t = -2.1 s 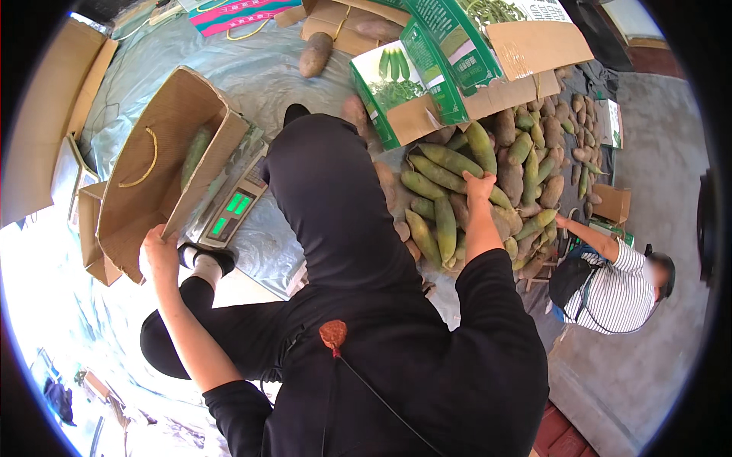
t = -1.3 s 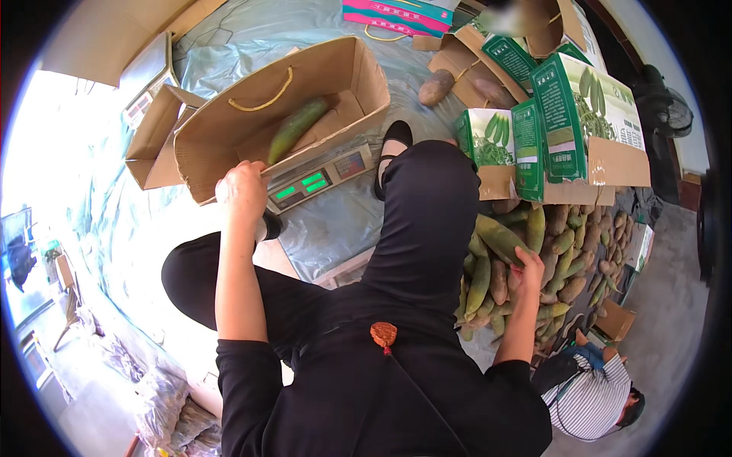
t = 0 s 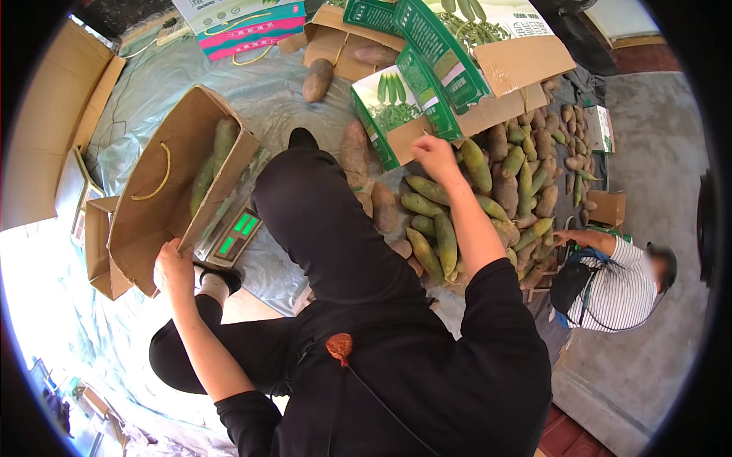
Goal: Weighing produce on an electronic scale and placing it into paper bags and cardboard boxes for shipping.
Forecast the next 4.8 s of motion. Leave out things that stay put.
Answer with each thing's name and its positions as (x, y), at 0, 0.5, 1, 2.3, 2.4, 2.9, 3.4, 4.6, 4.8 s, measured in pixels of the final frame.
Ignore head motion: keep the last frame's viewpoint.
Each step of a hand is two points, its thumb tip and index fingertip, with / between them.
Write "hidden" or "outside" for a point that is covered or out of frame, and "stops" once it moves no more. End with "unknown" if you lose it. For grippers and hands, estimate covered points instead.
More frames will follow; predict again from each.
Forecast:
cardboard gift box with yellow rope handles: (181, 186) (180, 186) (181, 186) (177, 193) (174, 198) (174, 200) (181, 189) stops
green radish with long thin root: (476, 166) (476, 166) hidden (203, 124) (176, 161) (180, 205) stops
long green radish: (446, 242) (446, 242) (446, 242) (446, 242) (446, 242) (446, 242) (446, 242) (436, 196) (442, 206)
right hand: (412, 149)/(413, 149) (445, 162)/(446, 159) (453, 150)/(467, 142) (232, 64)/(218, 58) (170, 130)/(165, 124) (174, 179)/(174, 166) (429, 154)/(432, 150) (443, 205)/(451, 196) (450, 210)/(451, 210)

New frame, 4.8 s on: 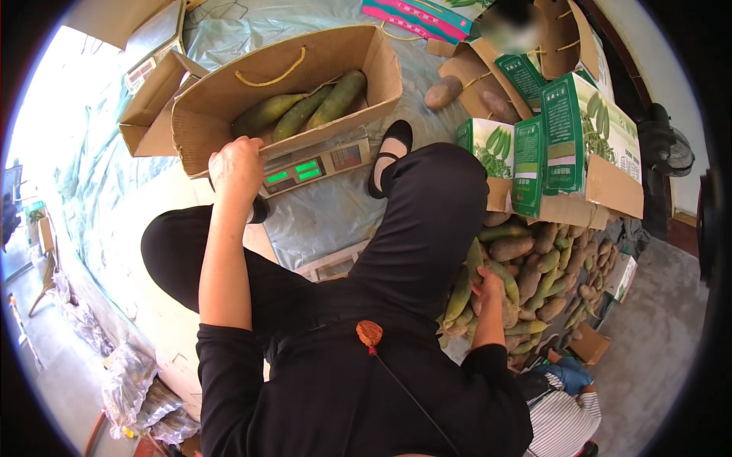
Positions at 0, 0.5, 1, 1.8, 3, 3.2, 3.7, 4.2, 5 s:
long green radish: (476, 260) (514, 179) (296, 130) stops
plump yellow-green radish: hidden hidden hidden (451, 295) (471, 96) (343, 64) (276, 118) stops
tapered pale green radish: (438, 293) (438, 293) (438, 293) (438, 293) (438, 293) (438, 293) (438, 293) (438, 293) (443, 274)
right hand: (479, 268)/(479, 268) (545, 217)/(536, 202) (375, 73)/(367, 70) (462, 278)/(474, 278) (478, 138)/(497, 99) (373, 96)/(371, 44) (432, 116)/(433, 93) (446, 275)/(453, 269) (435, 296)/(450, 283)

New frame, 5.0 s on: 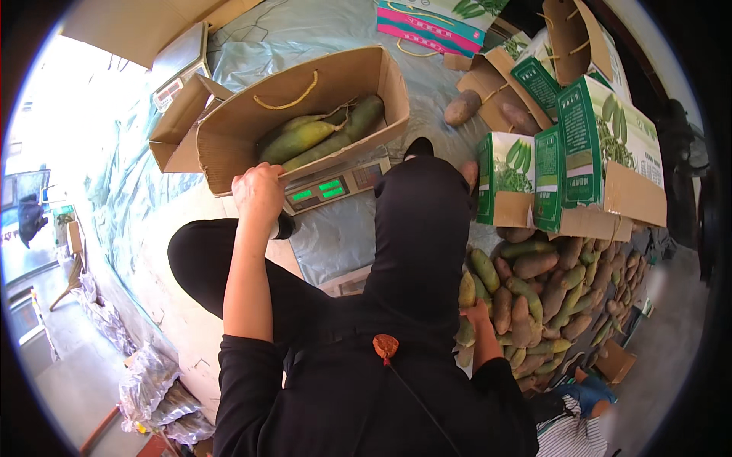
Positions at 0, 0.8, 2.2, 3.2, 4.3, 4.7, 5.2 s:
tapered pale green radish: (467, 291) (376, 53) (340, 116) stops
green radish with yellowish tip: hidden hidden (476, 290) hidden (533, 164) (330, 141) (330, 141)
right hand: (458, 313)/(474, 301) (403, 114)/(399, 39) (480, 273)/(484, 270) (465, 249)/(468, 243) (545, 201)/(575, 174) (431, 120)/(435, 88) (444, 280)/(449, 272)

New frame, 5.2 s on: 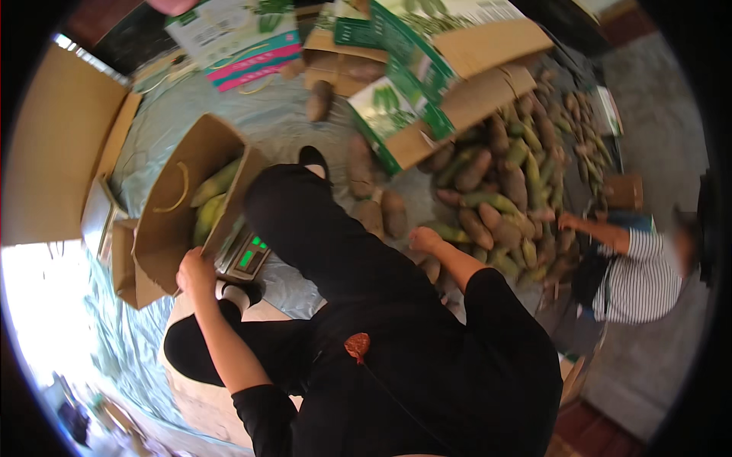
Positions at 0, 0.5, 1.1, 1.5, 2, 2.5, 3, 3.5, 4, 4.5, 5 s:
cardboard gift box with yellow rope handles: (197, 203) (198, 209) (200, 202) (199, 204) (196, 219) (187, 217) (187, 217) (187, 217) (187, 217) (202, 204) (195, 210)
brown dirt-covered radish: (507, 234) (507, 234) (490, 211) (421, 150) (184, 177) (206, 197) stops
left hand: (209, 257)/(204, 252) (212, 263)/(207, 259) (220, 258)/(213, 252) (217, 260)/(212, 252) (215, 257)/(210, 249) (250, 294)/(239, 287) (248, 298)/(238, 281) (189, 300)/(187, 291) (147, 285)/(147, 281) (160, 268)/(163, 277) (164, 274)/(161, 287)
right hand: (410, 245)/(411, 237) (464, 219)/(471, 210) (485, 227)/(493, 207) (423, 160)/(432, 120) (180, 188)/(175, 145) (244, 168)/(236, 152) (240, 165)/(235, 150) (235, 140)/(233, 129) (232, 132)/(230, 122) (226, 137)/(223, 124) (214, 168)/(211, 151)

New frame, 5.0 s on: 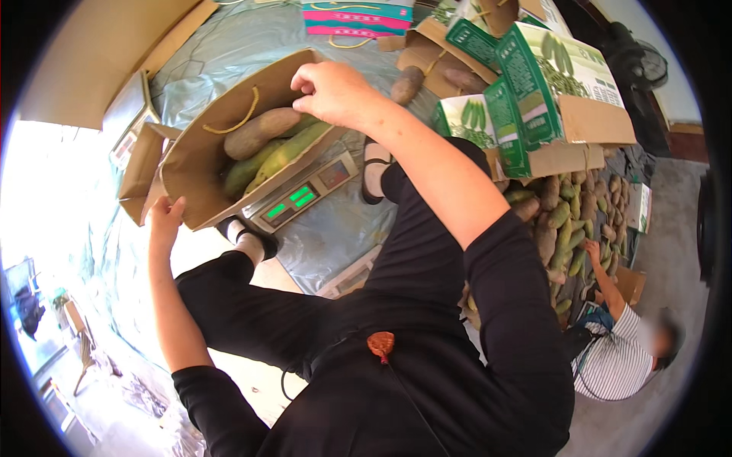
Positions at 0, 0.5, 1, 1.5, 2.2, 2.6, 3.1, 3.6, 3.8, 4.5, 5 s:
cardboard gift box with yellow rope handles: (249, 143) (250, 141) (254, 147) (256, 141) (257, 141) (258, 139) (255, 140) (257, 139) (261, 138) (169, 233) (230, 368)
brown dirt-covered radish: (261, 133) (246, 142) (310, 107) (528, 217) (489, 282) stops
left hand: (183, 199)/(175, 213) (176, 211)/(169, 224) (178, 198)/(172, 211) (176, 196)/(172, 211) (184, 198)/(181, 214) (184, 191)/(186, 214) (192, 187)/(191, 214) (198, 192)/(191, 216) (200, 194)/(193, 214) (162, 297)/(169, 300) (248, 406)/(252, 408)
right hand: (298, 106)/(299, 87) (263, 139)/(263, 130) (338, 116)/(350, 97) (537, 230)/(534, 233) (499, 193)/(498, 190) (356, 63)/(385, 69) (332, 83)/(361, 81) (335, 82)/(356, 75) (343, 75)/(359, 65) (192, 132)/(210, 116) (218, 310)/(218, 301)

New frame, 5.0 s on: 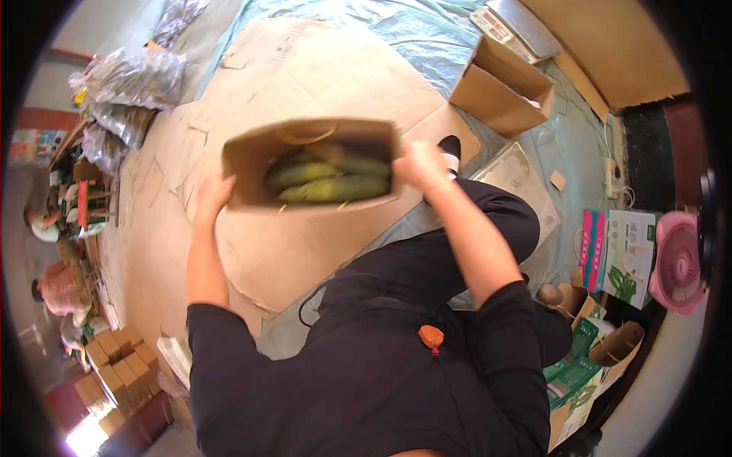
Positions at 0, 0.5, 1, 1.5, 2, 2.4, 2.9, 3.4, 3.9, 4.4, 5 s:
cardboard gift box with yellow rope handles: (311, 166) (303, 213) (303, 213) hidden hidden hidden hidden hidden hidden hidden hidden
green and white cardboard gift box: (575, 394) (575, 394) (575, 394) (575, 394) (575, 394) (564, 411) (591, 410) (639, 276) (558, 207) (558, 209) (545, 190)
left hand: (234, 178)/(226, 180) (217, 210)/(211, 201) (383, 208)/(385, 199) (365, 208)/(366, 202) (350, 193)/(350, 191) (365, 185)/(363, 188) (575, 183)/(580, 185) (609, 233)/(619, 239) (582, 206)/(589, 208) (536, 214)/(554, 204) (526, 195)/(544, 191)
right hand: (404, 161)/(408, 158) (391, 151)/(398, 152) (599, 272)/(597, 271) (536, 383)/(530, 383) (535, 428)/(532, 418) (550, 421)/(551, 415) (583, 430)/(584, 427) (614, 317)/(617, 314) (553, 248)/(554, 245) (591, 275)/(597, 264) (482, 370)/(484, 369)

